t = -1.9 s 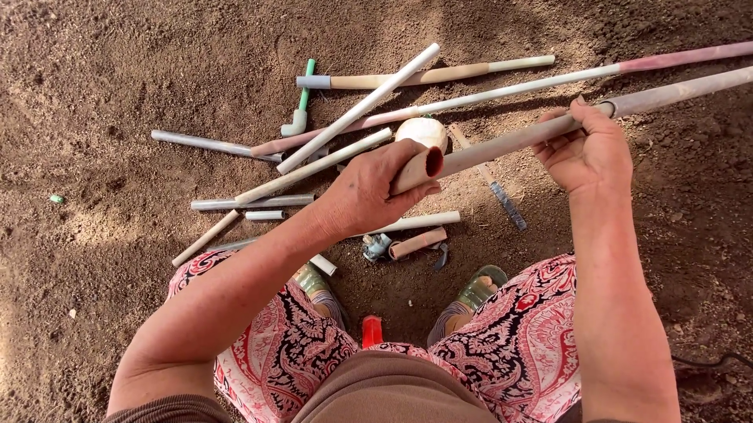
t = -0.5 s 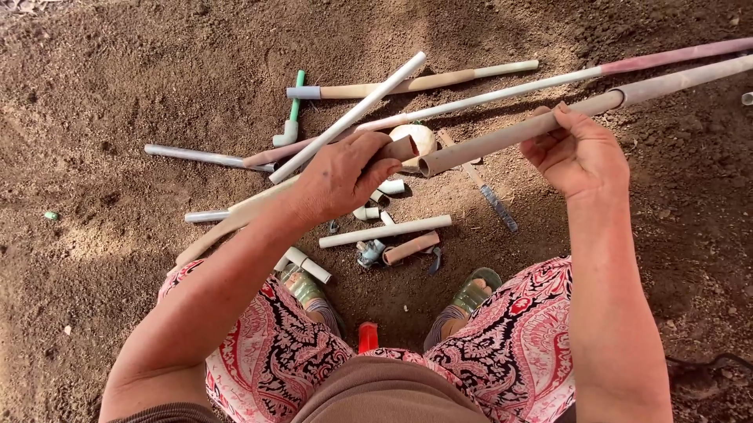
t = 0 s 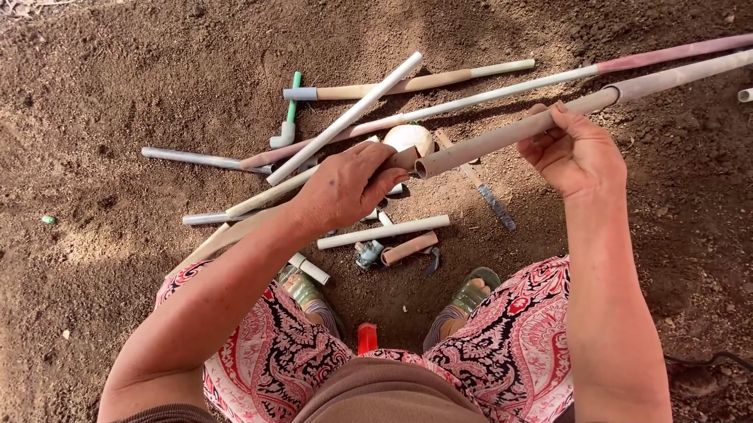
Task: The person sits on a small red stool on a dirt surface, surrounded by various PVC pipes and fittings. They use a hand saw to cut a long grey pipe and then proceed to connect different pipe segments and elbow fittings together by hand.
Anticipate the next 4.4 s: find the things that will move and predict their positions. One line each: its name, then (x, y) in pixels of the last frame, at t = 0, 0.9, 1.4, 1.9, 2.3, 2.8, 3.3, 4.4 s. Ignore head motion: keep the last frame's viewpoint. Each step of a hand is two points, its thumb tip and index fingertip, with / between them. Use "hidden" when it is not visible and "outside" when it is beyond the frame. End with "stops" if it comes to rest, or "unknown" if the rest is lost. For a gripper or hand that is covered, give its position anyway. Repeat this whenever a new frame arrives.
bent tan pipe: (277, 211) (276, 216) (312, 209) (387, 180) (383, 179) (369, 175) (378, 174) (350, 116)
medium grey-brown pipe: (518, 132) (526, 127) (516, 127) (512, 129) (497, 132) (521, 132) (549, 107) (404, 125)
long grey pipe with socket end: (694, 72) (684, 66) (664, 53) (690, 64) (682, 76) (634, 115) stops
left hand: (401, 172)/(392, 169) (398, 177)/(403, 152) (413, 178)/(397, 179) (428, 205)/(422, 145) (419, 170)/(418, 146) (399, 178)/(392, 162) (415, 177)/(411, 148) (379, 112)/(371, 89)
right hand: (549, 111)/(550, 106) (557, 108)/(559, 104) (546, 103)/(549, 98) (546, 106)/(552, 102) (540, 108)/(535, 111) (621, 88)/(629, 86) (582, 77)/(559, 91) (366, 165)/(374, 143)

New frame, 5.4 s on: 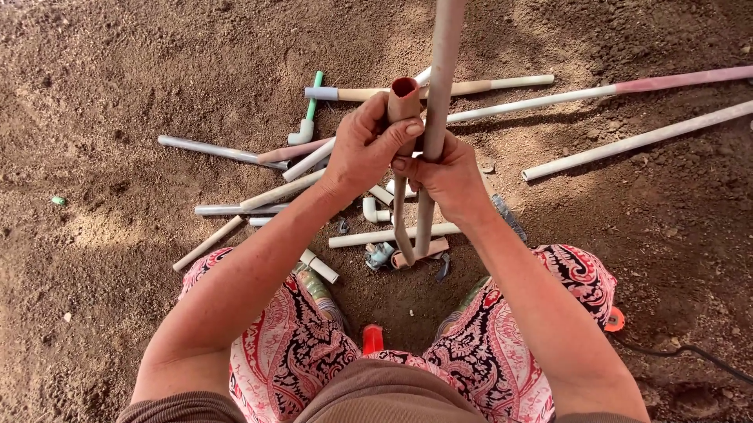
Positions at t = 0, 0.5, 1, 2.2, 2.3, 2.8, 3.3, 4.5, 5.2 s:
bent tan pipe: (401, 165) (420, 140) (423, 143) (447, 141) (446, 140) (435, 142) (430, 138) (442, 169) (358, 181)
medium grey-brown pipe: (437, 118) (468, 117) (497, 120) (510, 129) (509, 127) (507, 120) (505, 126) (559, 110) (629, 121)
left hand: (423, 119)/(414, 120) (428, 160)/(425, 132) (438, 168)/(435, 135) (447, 167)/(443, 142) (448, 168)/(445, 143) (441, 165)/(438, 136) (433, 153)/(429, 147) (448, 186)/(448, 172) (447, 196)/(440, 182)
right hand: (388, 164)/(404, 146) (422, 154)/(434, 126) (446, 135)/(453, 123) (452, 144)/(477, 135) (450, 144)/(474, 137) (453, 133)/(469, 118) (463, 128)/(475, 123) (524, 105)/(533, 109) (626, 89)/(608, 106)

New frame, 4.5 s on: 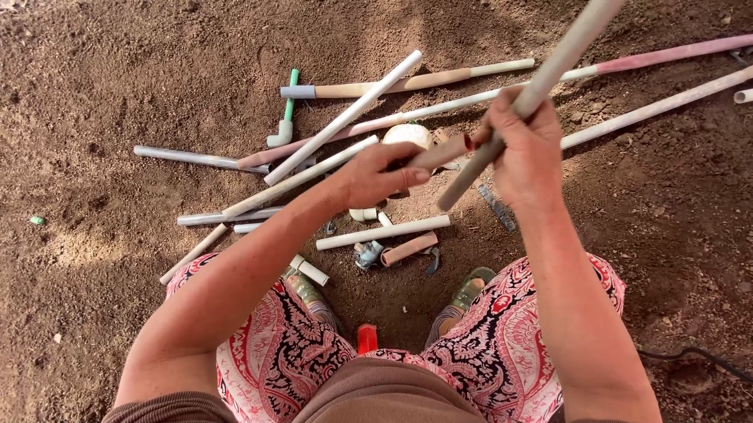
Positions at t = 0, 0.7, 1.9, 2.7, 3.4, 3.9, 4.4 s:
bent tan pipe: (421, 162) (338, 179) (332, 178) (334, 185) (318, 185) (315, 192) (302, 197)
medium grey-brown pipe: (532, 96) (602, 104) (622, 101) (577, 127) (602, 112) (599, 111) (602, 105)
left hand: (428, 179)/(428, 165) (428, 189)/(421, 176) (421, 194)/(412, 177) (419, 203)/(421, 180) (402, 187)/(389, 175) (399, 196)/(397, 177) (415, 181)/(404, 146)
right hand: (497, 93)/(507, 97) (597, 71)/(580, 90) (618, 70)/(595, 90) (545, 110)/(533, 140) (598, 80)/(574, 112) (606, 75)/(582, 103) (624, 56)/(592, 87)

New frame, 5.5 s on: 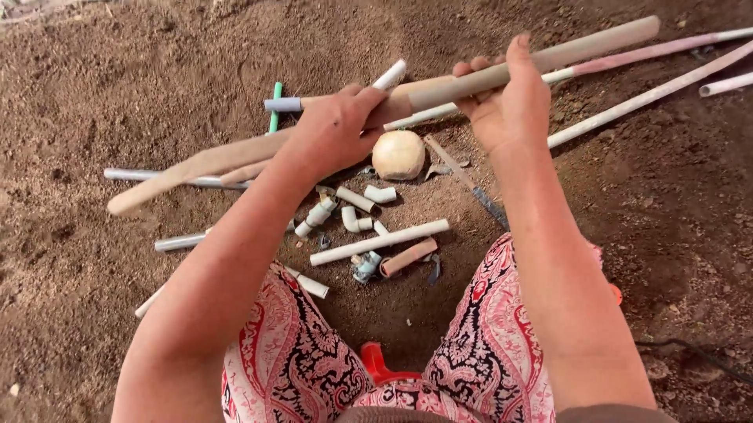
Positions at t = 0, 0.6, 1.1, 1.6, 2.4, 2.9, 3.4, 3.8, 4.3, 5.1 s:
bent tan pipe: (256, 149) (240, 159) (204, 171) (182, 186) (194, 166) (172, 167) (182, 180) (155, 213) (157, 216) (177, 202)
medium grey-brown pipe: (532, 63) (452, 84) (368, 110) (406, 111) (379, 145) (375, 139) (408, 131) (412, 101) (422, 106) (434, 105)
long grey pipe with socket end: (653, 95) (653, 95) (653, 95) (653, 95) (597, 118) (622, 87) (694, 34) (648, 6) (648, 13) (637, 22)
left hand: (381, 132)/(385, 102) (373, 137)/(361, 120) (340, 141)/(343, 113) (317, 163)/(326, 143) (319, 174)/(332, 153) (314, 169)/(330, 153) (330, 170)/(347, 142) (318, 164)/(333, 125) (321, 168)/(338, 131) (337, 165)/(349, 122)
right hand: (523, 38)/(497, 57) (485, 49)/(485, 43) unknown

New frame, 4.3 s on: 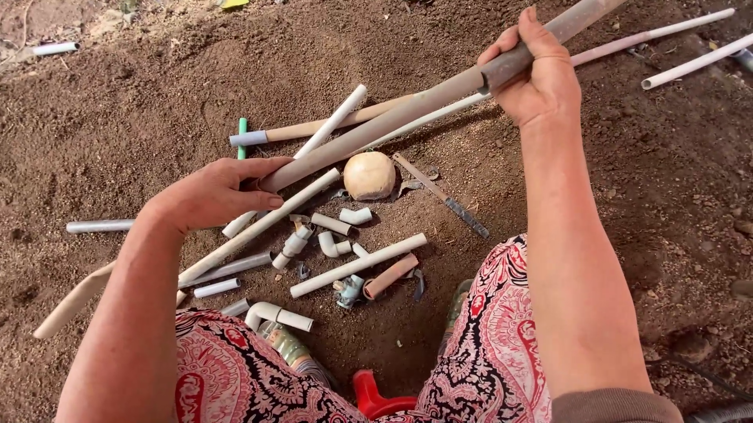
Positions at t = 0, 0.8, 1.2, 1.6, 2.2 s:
bent tan pipe: (106, 273) (127, 256) (138, 232) (155, 239) (191, 253)
medium grey-brown pipe: (374, 129) (387, 126) (366, 116) (358, 122) (353, 138)
long grey pipe with socket end: (571, 24) (562, 32) (542, 36) (464, 63) (443, 72)
left hand: (279, 201)/(295, 162) (296, 196)/(305, 153) (304, 173)/(311, 139) (342, 157)/(341, 107) (363, 164)/(335, 152)
right hand: (521, 12)/(526, 16) (528, 14)/(538, 23) (496, 16)/(492, 32) (376, 79)/(382, 100) (347, 108)/(354, 121)

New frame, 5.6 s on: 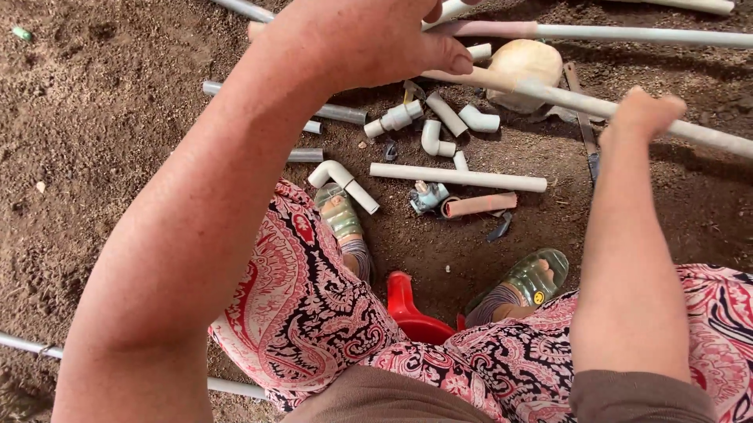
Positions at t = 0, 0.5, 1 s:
short straight white pipe: (459, 177) (459, 177) (464, 146)
right hand: (633, 117)/(639, 117) (433, 159)/(438, 143) (455, 149)/(446, 140)

